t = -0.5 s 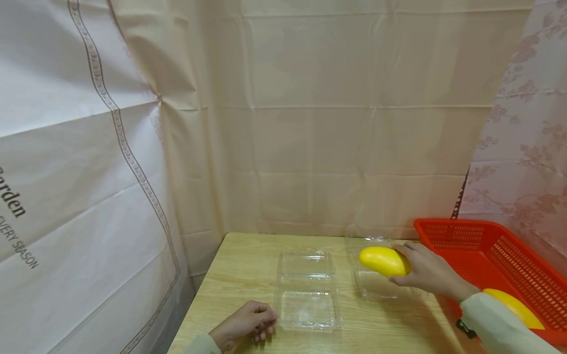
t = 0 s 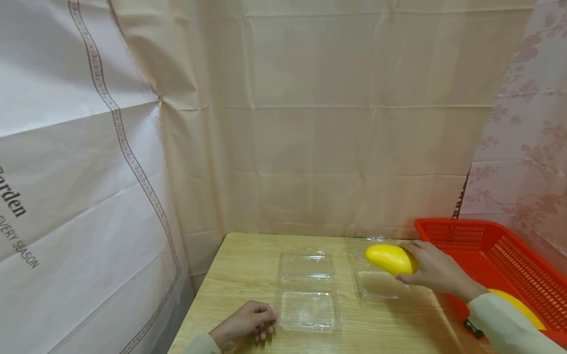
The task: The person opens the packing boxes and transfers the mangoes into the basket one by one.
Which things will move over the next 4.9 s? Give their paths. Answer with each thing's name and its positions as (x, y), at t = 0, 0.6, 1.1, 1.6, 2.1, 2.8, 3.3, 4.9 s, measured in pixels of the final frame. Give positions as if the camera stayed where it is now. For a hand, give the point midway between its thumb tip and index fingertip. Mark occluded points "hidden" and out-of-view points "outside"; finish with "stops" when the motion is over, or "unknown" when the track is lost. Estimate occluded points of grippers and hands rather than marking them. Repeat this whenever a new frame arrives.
yellow mango: (392, 260) (402, 256) (412, 253) (423, 253) (432, 252) (442, 252) (447, 254) (476, 267)
right hand: (396, 263) (405, 260) (417, 258) (428, 258) (437, 257) (449, 258) (454, 258) (487, 276)

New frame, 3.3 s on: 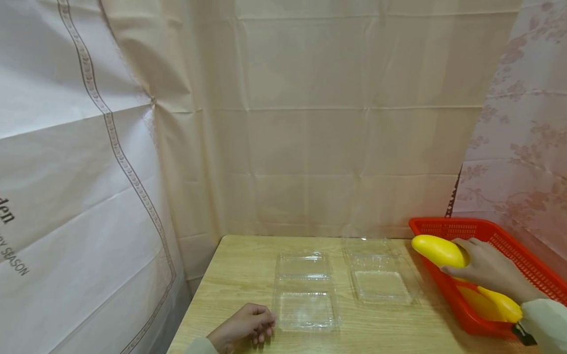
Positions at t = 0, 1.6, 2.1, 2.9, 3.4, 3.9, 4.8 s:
yellow mango: (440, 252) (469, 264) (467, 269) (469, 275) (467, 269) stops
right hand: (448, 256) (479, 272) (478, 275) (473, 274) (487, 278) unknown

